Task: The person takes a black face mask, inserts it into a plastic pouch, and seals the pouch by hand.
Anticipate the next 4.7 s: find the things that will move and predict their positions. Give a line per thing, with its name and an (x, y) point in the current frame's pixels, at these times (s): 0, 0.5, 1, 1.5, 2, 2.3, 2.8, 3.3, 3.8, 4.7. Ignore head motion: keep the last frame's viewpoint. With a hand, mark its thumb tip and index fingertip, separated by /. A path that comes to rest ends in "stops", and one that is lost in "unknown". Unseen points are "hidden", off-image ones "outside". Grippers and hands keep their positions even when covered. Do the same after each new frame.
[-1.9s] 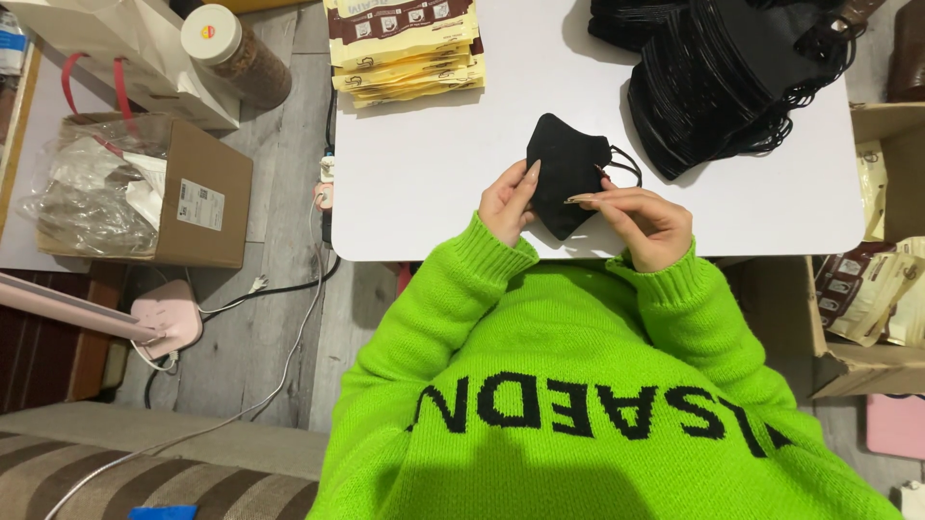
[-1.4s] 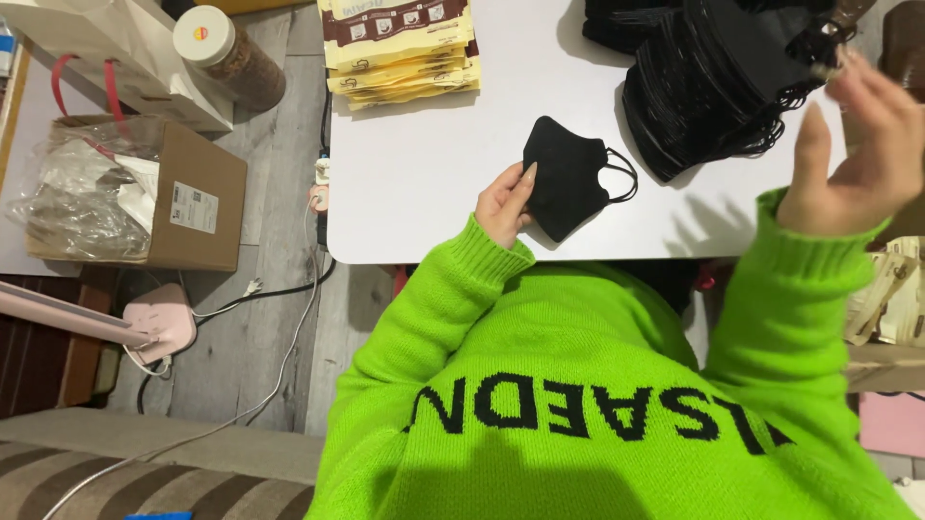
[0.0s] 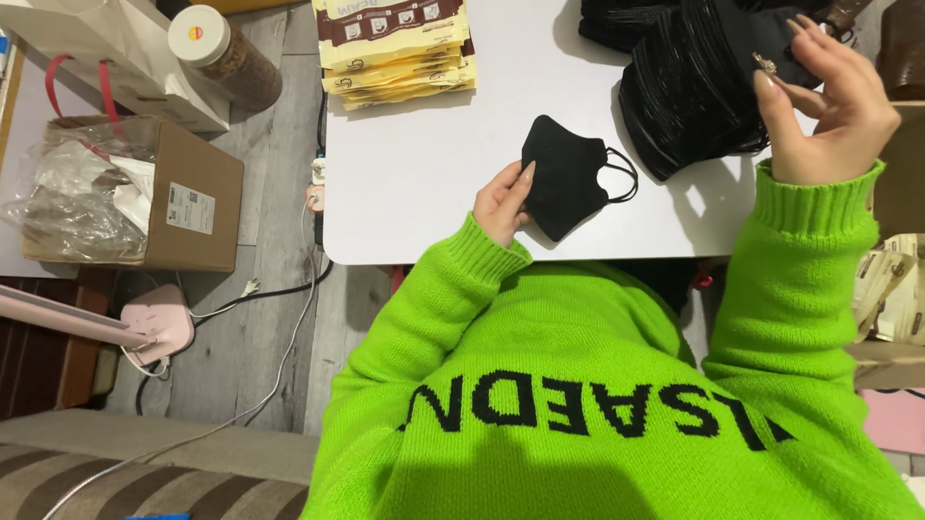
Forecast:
bunch of black face masks: (562, 176) (561, 173) (562, 174) (540, 174) (539, 172) (551, 172) (551, 168) (553, 169) (558, 168) (564, 173)
black face mask: (762, 43) (775, 43) (771, 45) (582, 167) (576, 164) (565, 163) (562, 163) (561, 164) (561, 165) (565, 173)
left hand: (530, 172)/(540, 157) (529, 171)/(539, 156) (529, 172)/(538, 157) (525, 176)/(530, 160) (524, 176)/(529, 158) (521, 174)/(526, 156) (517, 174)/(520, 155) (514, 172)/(521, 156) (538, 179)/(535, 156) (537, 176)/(539, 157)
right hand: (758, 74)/(797, 37) (793, 56)/(807, 36) (813, 67)/(820, 50) (578, 206)/(561, 213) (589, 198)/(564, 198) (582, 207)/(552, 204) (576, 205)/(543, 204) (565, 228)/(542, 208) (554, 242)/(545, 211) (747, 113)/(787, 76)

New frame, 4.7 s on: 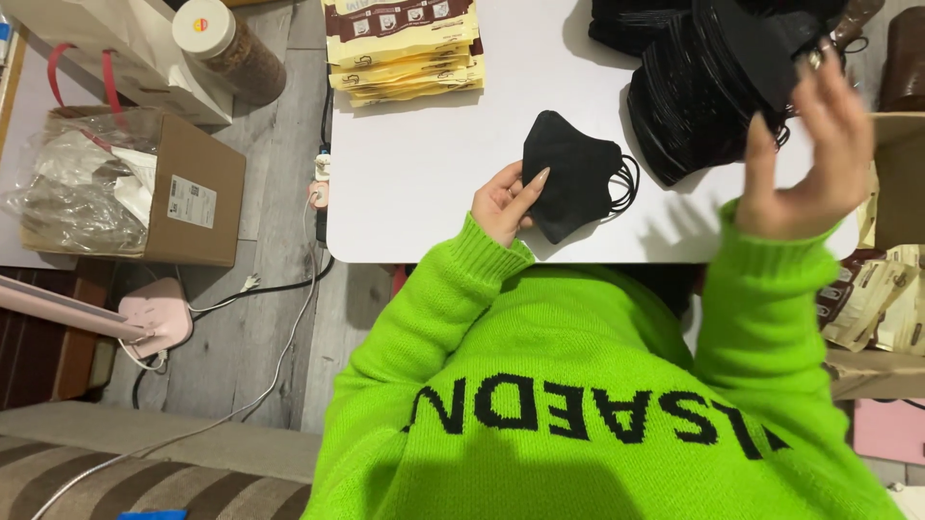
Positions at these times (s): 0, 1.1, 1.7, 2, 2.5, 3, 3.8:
bunch of black face masks: (568, 175) (568, 174) (543, 172) (541, 169) (547, 171) (548, 169) (556, 168)
black face mask: (766, 51) (767, 44) (585, 177) (580, 169) (573, 170) (569, 165) (565, 164)
left hand: (542, 177)/(543, 159) (540, 177)/(544, 157) (539, 180)/(536, 159) (531, 173)/(534, 156) stops
right hand: (754, 119)/(796, 84) (766, 85)/(786, 67) (596, 223)/(571, 218) (588, 204)/(560, 206) (582, 214)/(550, 214) (584, 211)/(555, 199) (579, 209)/(550, 200)

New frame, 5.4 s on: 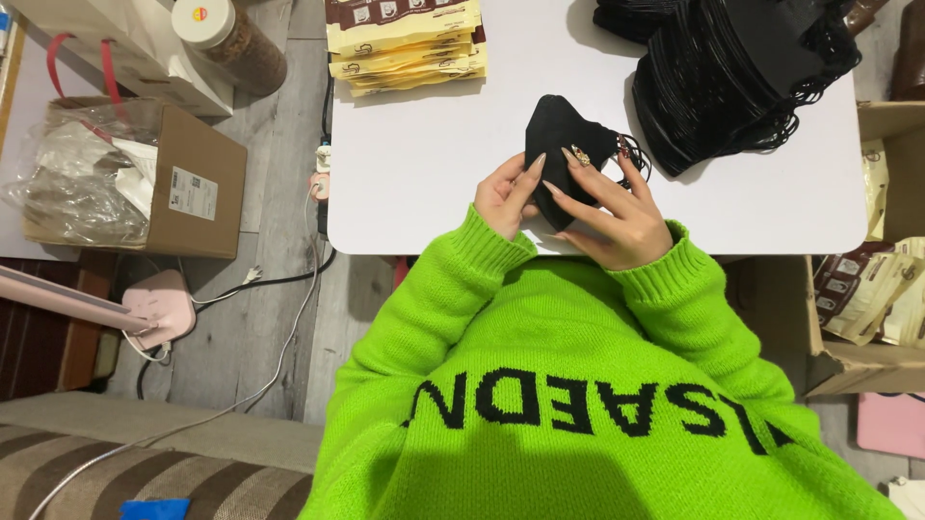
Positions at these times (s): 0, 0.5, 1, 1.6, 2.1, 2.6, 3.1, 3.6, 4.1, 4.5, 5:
black face mask: hidden hidden (769, 39) (779, 31) (805, 30) (578, 158) (571, 158) stops
right hand: (552, 228)/(551, 198) (556, 223)/(548, 201) (591, 212)/(595, 191) (752, 64)/(815, 6) (822, 58)/(845, 22) (595, 201)/(565, 192) (585, 205)/(565, 183) (572, 211)/(554, 182) (548, 237)/(552, 185) (546, 238)/(553, 186) (740, 93)/(776, 50)

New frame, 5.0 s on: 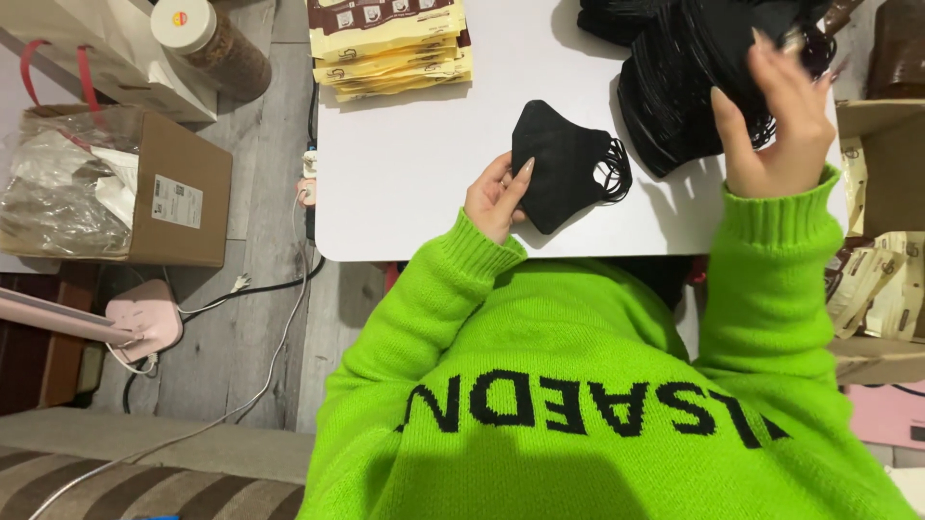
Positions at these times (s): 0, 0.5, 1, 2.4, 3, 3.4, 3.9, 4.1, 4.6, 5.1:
black face mask: (746, 39) (758, 37) (773, 38) (564, 159) (557, 161) (560, 162) stops
right hand: (723, 93)/(757, 50) (750, 83)/(781, 47) (783, 70)/(802, 43) (575, 199)/(544, 197) (571, 205)/(537, 204) (572, 210)/(536, 206) (740, 108)/(781, 72) (735, 88)/(779, 40) (747, 89)/(786, 55) (779, 77)/(792, 50)

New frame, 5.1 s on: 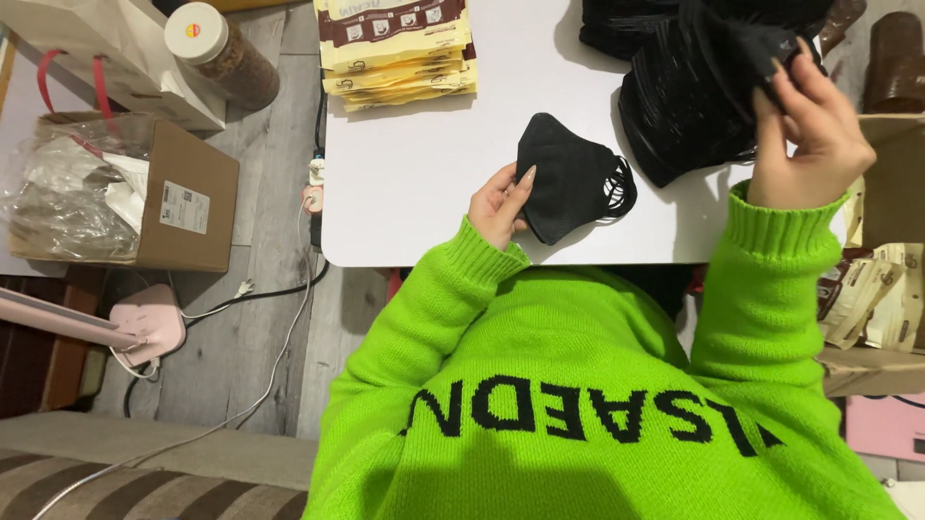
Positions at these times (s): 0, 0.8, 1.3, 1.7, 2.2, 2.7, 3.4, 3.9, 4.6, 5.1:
bunch of black face masks: (561, 176) (538, 172) (549, 174) (534, 172) (558, 175) (559, 173) (563, 180) (563, 180) (543, 178) (529, 173)
black face mask: (754, 61) (573, 163) (602, 153) (573, 165) (562, 172) (561, 172) (564, 180) (565, 180) hidden hidden
black face mask: hidden hidden hidden hidden hidden (746, 62) (742, 63) (766, 69) (604, 166) (568, 171)
right hand: (774, 89)/(785, 64) (564, 211)/(558, 202) (605, 197)/(608, 187) (565, 214)/(556, 203) (556, 224)/(535, 216) (548, 252)/(543, 217) (715, 110)/(754, 67) (765, 92)/(784, 70) (607, 220)/(602, 194) (573, 214)/(564, 183)

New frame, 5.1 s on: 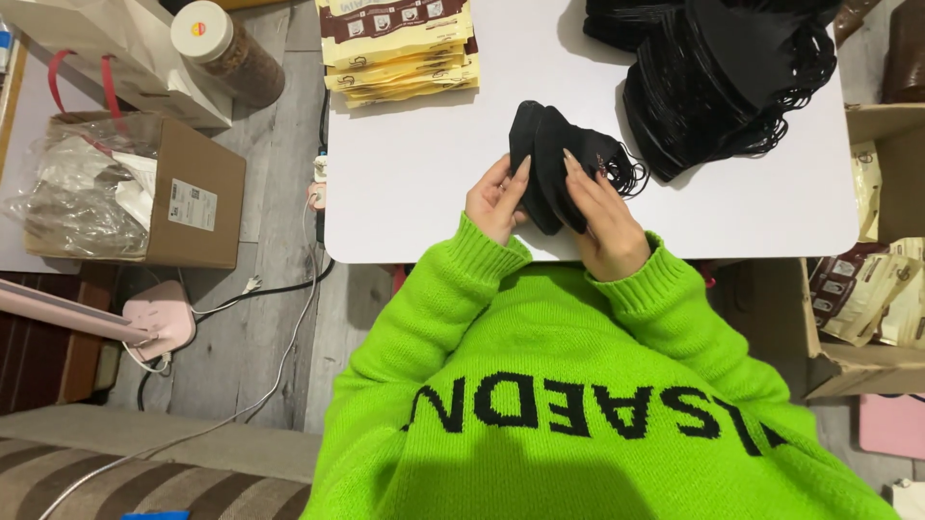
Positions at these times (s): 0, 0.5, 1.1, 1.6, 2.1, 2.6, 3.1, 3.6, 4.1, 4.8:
bunch of black face masks: (532, 168) (549, 168) (560, 170) (561, 170) (565, 176) (567, 178) (568, 176) (563, 175) (544, 174) (553, 174)
black face mask: hidden hidden hidden hidden (746, 51) (746, 47) (753, 54) (657, 150) (589, 160) (572, 168)
right hand: (575, 209)/(566, 177) (584, 204)/(555, 203) (557, 225)/(543, 203) (544, 251)/(541, 201) (736, 110)/(831, 68) (731, 99)/(758, 60) (758, 101)/(780, 74) (643, 199)/(616, 200) (593, 198)/(562, 190) (570, 217)/(543, 206)

